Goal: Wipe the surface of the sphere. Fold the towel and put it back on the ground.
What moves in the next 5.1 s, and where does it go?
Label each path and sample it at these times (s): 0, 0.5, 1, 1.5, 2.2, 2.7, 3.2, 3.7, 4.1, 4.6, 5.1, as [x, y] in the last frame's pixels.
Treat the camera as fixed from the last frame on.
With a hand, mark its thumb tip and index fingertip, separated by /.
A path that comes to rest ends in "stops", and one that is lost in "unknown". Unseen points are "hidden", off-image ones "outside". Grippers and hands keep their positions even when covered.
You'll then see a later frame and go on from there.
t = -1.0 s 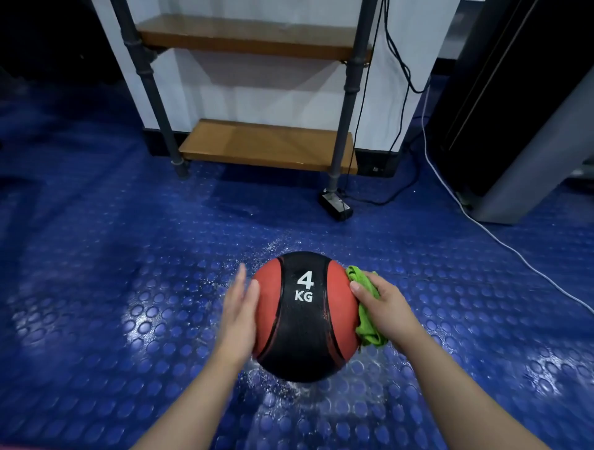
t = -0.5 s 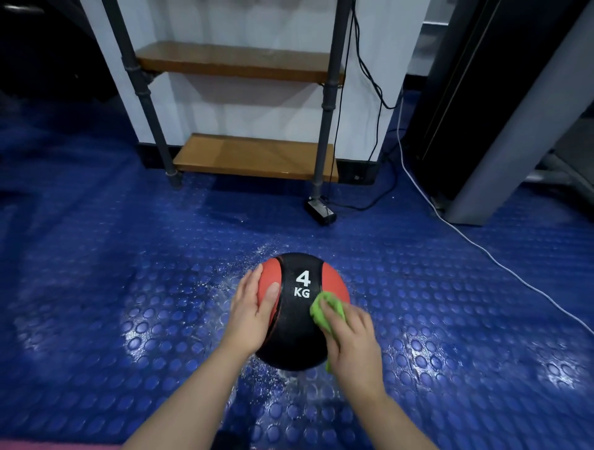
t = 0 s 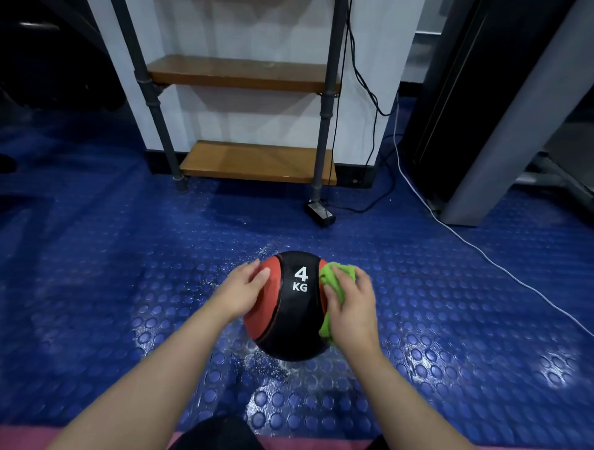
green towel: [334, 292] [394, 332] [416, 332] [437, 321] [475, 338] [463, 330] [467, 326] [464, 330] [475, 342] [449, 351] [447, 353]
left hand: [267, 267]/[260, 259] [332, 305]/[338, 301] [393, 314]/[396, 316] [387, 304]/[393, 311] [435, 307]/[447, 337] [444, 322]/[438, 313] [454, 299]/[425, 308] [446, 297]/[449, 299] [435, 304]/[431, 306] [446, 370]/[426, 310] [432, 352]/[430, 352]
right hand: [328, 284]/[333, 264] [407, 304]/[395, 301] [452, 313]/[445, 301] [490, 313]/[484, 304] [519, 321]/[499, 305] [503, 327]/[504, 331] [506, 310]/[511, 320] [502, 307]/[499, 319] [507, 311]/[502, 314] [469, 361]/[468, 324] [475, 365]/[472, 361]

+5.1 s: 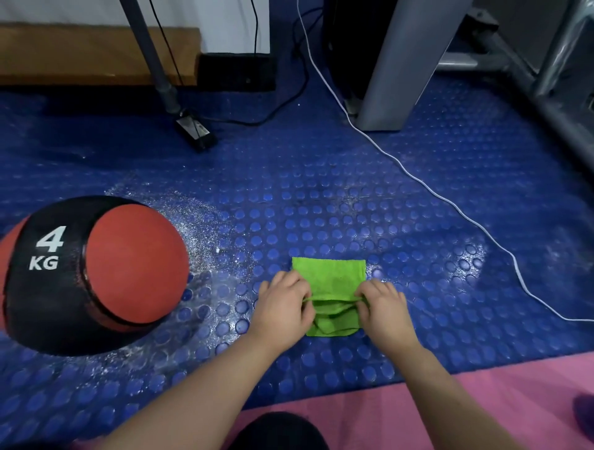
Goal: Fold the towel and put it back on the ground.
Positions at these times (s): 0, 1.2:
left hand: [308, 300]/[307, 300] [303, 328]/[311, 293]
right hand: [363, 303]/[359, 299] [351, 304]/[352, 273]

